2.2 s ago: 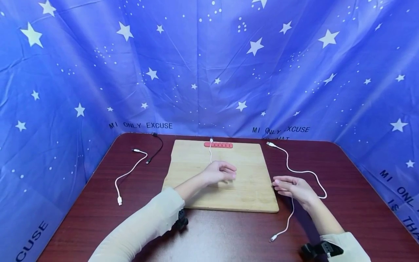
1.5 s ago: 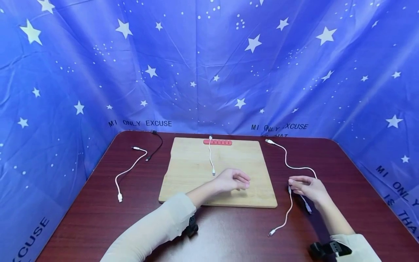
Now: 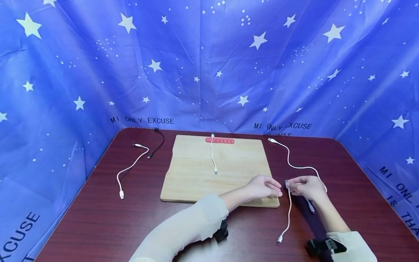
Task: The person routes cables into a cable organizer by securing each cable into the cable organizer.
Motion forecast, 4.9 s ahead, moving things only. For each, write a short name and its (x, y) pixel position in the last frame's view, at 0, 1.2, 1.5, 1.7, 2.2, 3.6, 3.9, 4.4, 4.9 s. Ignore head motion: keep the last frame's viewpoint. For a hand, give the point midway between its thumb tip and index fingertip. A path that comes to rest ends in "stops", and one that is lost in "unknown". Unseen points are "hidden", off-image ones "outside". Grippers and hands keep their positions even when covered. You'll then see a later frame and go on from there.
short white USB cable: (289, 211) (285, 186) (286, 185) (284, 184) (280, 183) (271, 178) (269, 177) (266, 176) (261, 178)
left hand: (286, 192) (290, 196) (289, 197) (287, 198) (283, 197) (275, 194) (273, 193) (268, 194) (263, 194)
right hand: (291, 186) (298, 162) (299, 160) (298, 159) (294, 159) (283, 153) (282, 152) (279, 152) (272, 155)

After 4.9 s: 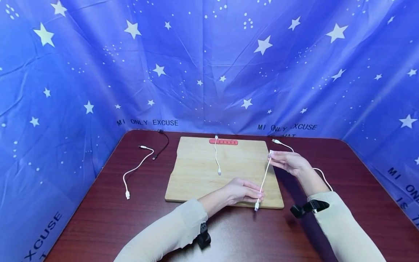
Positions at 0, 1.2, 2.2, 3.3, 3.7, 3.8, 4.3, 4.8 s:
short white USB cable: (264, 179) (256, 164) (248, 153) (235, 153) (232, 152) (231, 153) (228, 153) (226, 153)
left hand: (266, 195) (257, 177) (245, 167) (234, 166) (231, 166) (231, 166) (229, 166) (227, 165)
right hand: (275, 156) (270, 142) (263, 135) (249, 133) (244, 133) (242, 133) (240, 134) (236, 132)

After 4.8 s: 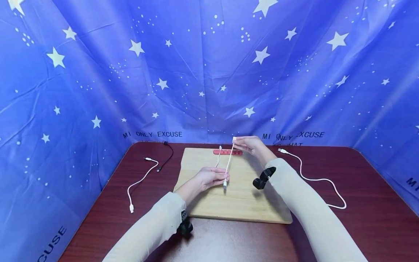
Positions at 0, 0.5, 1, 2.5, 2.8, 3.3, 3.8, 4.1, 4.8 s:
left hand: (230, 175) (228, 173) (227, 172) stops
right hand: (239, 141) (234, 139) (232, 140) (227, 139) (227, 140) (227, 143) stops

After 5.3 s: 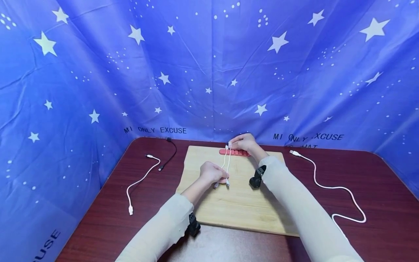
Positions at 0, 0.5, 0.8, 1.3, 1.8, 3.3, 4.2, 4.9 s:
short white USB cable: (228, 163) (229, 163) (229, 164) (229, 164) (229, 165) (230, 166) (232, 171) (231, 172)
right hand: (233, 144) (232, 145) (233, 144) (234, 145) (234, 145) (233, 146) (238, 144) (245, 149)

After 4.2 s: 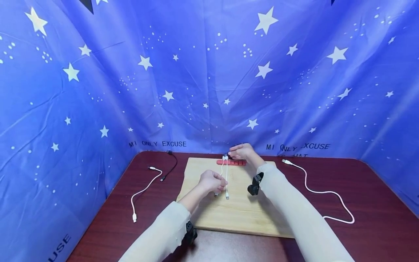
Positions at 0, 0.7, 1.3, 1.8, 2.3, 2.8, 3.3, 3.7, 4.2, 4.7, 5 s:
long white USB cable: (327, 192) (327, 192) (327, 192) (327, 192) (327, 192) (327, 192) (327, 192) (327, 192) (311, 190) (309, 191) (311, 195)
left hand: (230, 185) (231, 185) (236, 185) (244, 188) (253, 192) (264, 195) (272, 195) (274, 193) (276, 189) (281, 188) (282, 187)
right hand: (233, 153) (239, 157) (254, 165) (266, 173) (277, 176) (286, 175) (295, 169) (298, 162) (298, 161) (295, 166) (293, 168)

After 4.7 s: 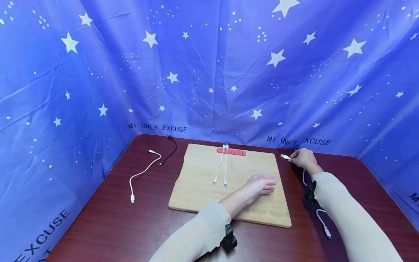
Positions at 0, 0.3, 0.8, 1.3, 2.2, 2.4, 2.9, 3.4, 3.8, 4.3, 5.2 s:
long white USB cable: (307, 186) (310, 190) (316, 196) (309, 203) (287, 202) (285, 199) (288, 196) (288, 196) (287, 197) (290, 196) (265, 202)
left hand: (282, 181) (283, 180) (285, 179) (283, 173) (281, 177) (279, 178) (274, 179) (273, 179) (273, 179) (274, 179) (258, 183)
right hand: (295, 160) (293, 162) (290, 161) (284, 160) (280, 155) (281, 154) (280, 152) (276, 152) (273, 152) (275, 151) (262, 145)

